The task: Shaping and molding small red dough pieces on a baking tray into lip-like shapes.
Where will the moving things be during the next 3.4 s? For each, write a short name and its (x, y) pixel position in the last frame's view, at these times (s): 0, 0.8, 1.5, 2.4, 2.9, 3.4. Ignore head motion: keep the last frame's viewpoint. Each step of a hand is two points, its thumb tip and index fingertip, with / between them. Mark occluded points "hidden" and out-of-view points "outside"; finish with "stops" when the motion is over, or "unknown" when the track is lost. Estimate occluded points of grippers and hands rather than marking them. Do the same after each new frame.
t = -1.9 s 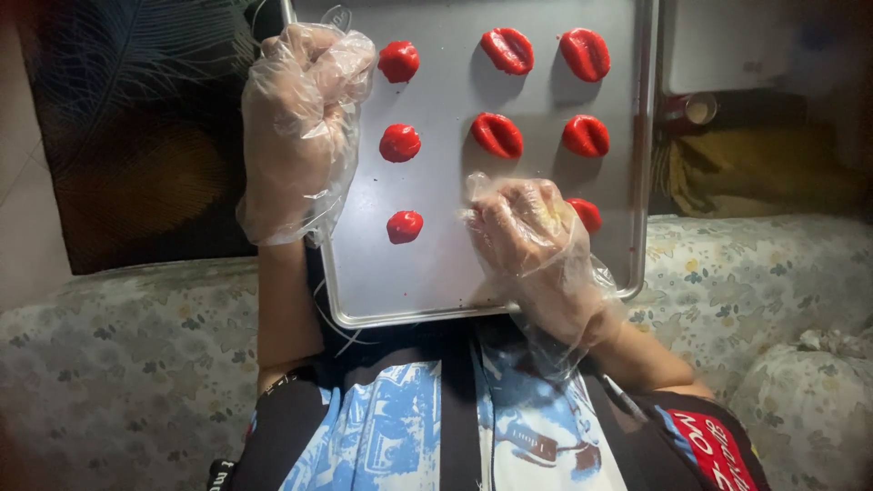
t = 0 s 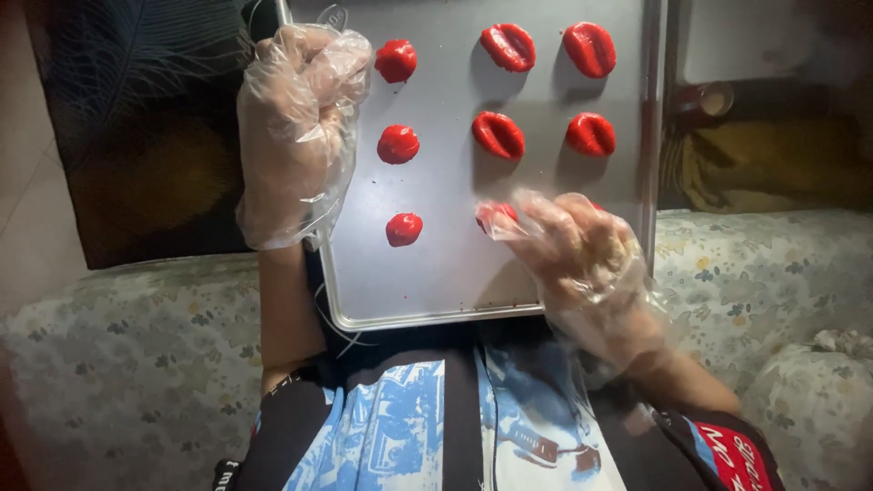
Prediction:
left hand: (337, 80)/(361, 72) (332, 92)/(368, 59) (337, 84)/(364, 58) (336, 87)/(373, 58) stops
right hand: (581, 278)/(537, 223) (553, 247)/(535, 230) (491, 207)/(476, 199) (523, 254)/(499, 240) (516, 269)/(508, 246) (484, 215)/(479, 187)

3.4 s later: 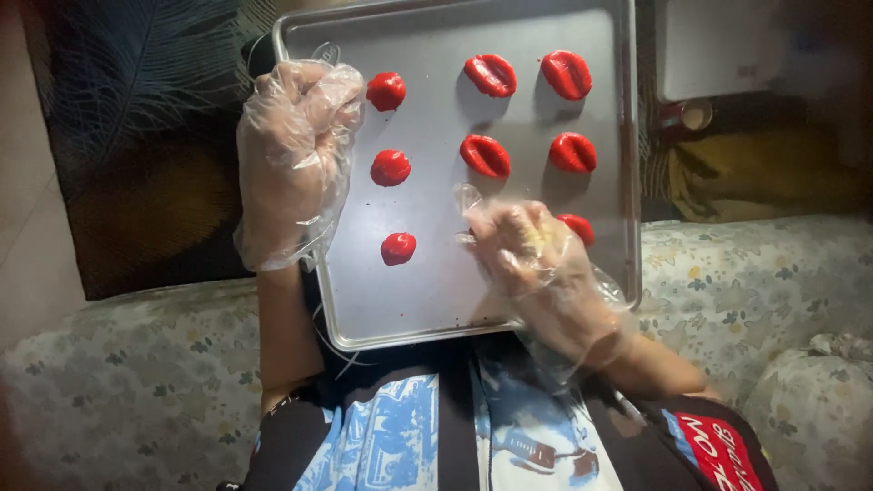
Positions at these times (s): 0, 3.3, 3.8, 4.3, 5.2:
right hand: (473, 230)/(467, 205) (472, 258)/(485, 210) (482, 217)/(476, 225) (570, 236)/(540, 214) (553, 275)/(582, 253)

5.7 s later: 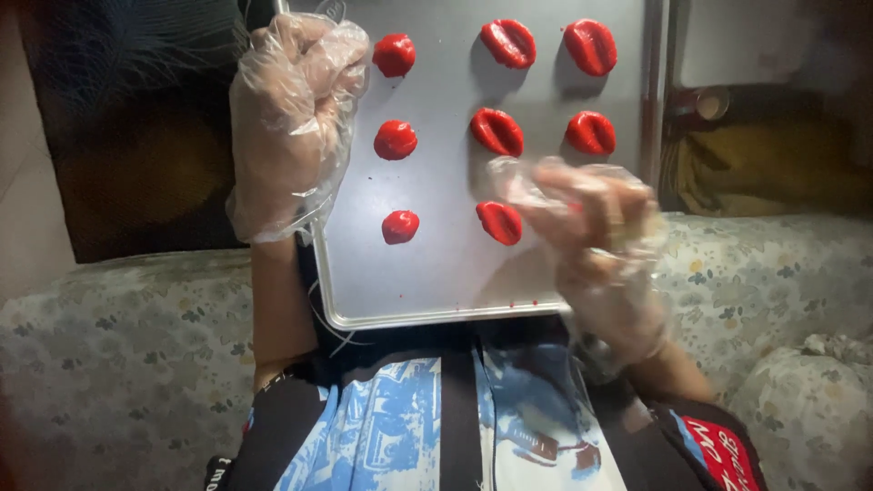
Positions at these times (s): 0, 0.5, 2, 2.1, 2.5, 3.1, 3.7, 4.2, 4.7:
right hand: (550, 217)/(531, 199) (493, 213)/(484, 188) (563, 196)/(547, 200) (594, 174)/(595, 193) (529, 200)/(541, 213) (529, 202)/(531, 194) (498, 222)/(508, 188) (540, 229)/(550, 194) (579, 209)/(580, 209)

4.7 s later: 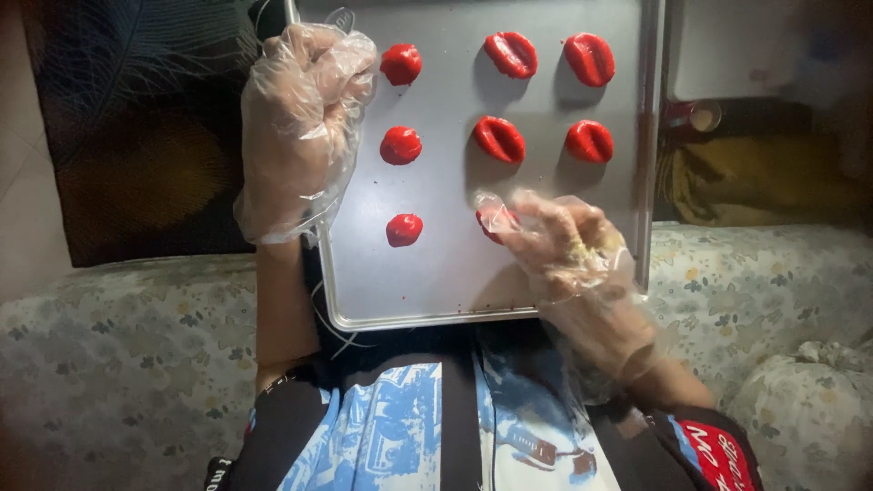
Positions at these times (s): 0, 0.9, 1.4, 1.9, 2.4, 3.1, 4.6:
left hand: (359, 74)/(371, 49) (357, 79)/(370, 54) (358, 72)/(374, 61) (359, 71)/(374, 54) (350, 69)/(361, 44) (326, 86)/(373, 44) (327, 84)/(340, 99)
right hand: (576, 215)/(578, 215) (609, 229)/(548, 222) (581, 228)/(568, 205) (594, 159)/(587, 120) (429, 74)/(415, 93) (462, 91)/(391, 47) (447, 101)/(409, 104)

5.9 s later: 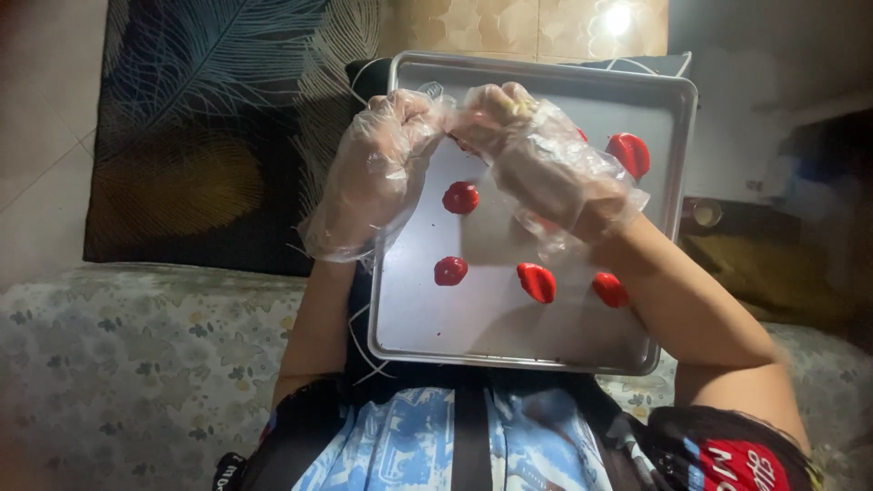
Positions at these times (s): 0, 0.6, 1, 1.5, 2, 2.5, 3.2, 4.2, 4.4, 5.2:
left hand: (431, 131)/(443, 124) (445, 125)/(437, 130) (442, 132)/(459, 113) (432, 138)/(451, 121) (428, 139)/(451, 122) (438, 135)/(450, 131) (437, 135)/(449, 126) (433, 130)/(423, 109) (433, 128)/(421, 111) (434, 132)/(445, 127)
right hand: (485, 135)/(457, 138) (508, 145)/(466, 134) (527, 142)/(454, 126) (473, 139)/(483, 151) (486, 154)/(490, 144) (535, 118)/(480, 104) (515, 130)/(486, 133) (455, 122)/(471, 138) (463, 111)/(478, 140) (522, 116)/(455, 132)

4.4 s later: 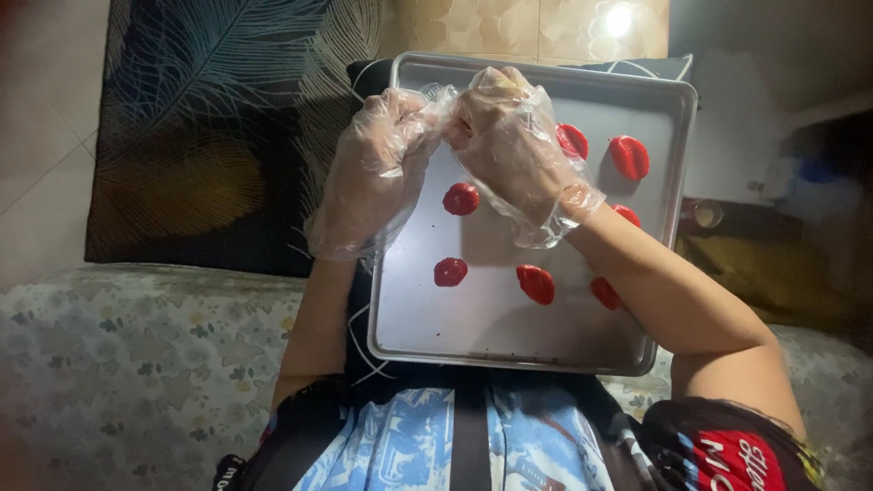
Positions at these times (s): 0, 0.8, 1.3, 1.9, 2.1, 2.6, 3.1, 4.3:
left hand: (435, 127)/(423, 111) (436, 131)/(447, 126) (437, 129)/(456, 107) (443, 136)/(453, 120) (438, 132)/(445, 119) (434, 136)/(448, 125) (435, 137)/(456, 119) (439, 138)/(454, 133)
right hand: (465, 110)/(480, 140) (524, 116)/(457, 132) (512, 126)/(452, 130) (539, 127)/(461, 129) (542, 119)/(472, 119) (511, 149)/(467, 154) (523, 164)/(474, 153) (484, 154)/(489, 149)

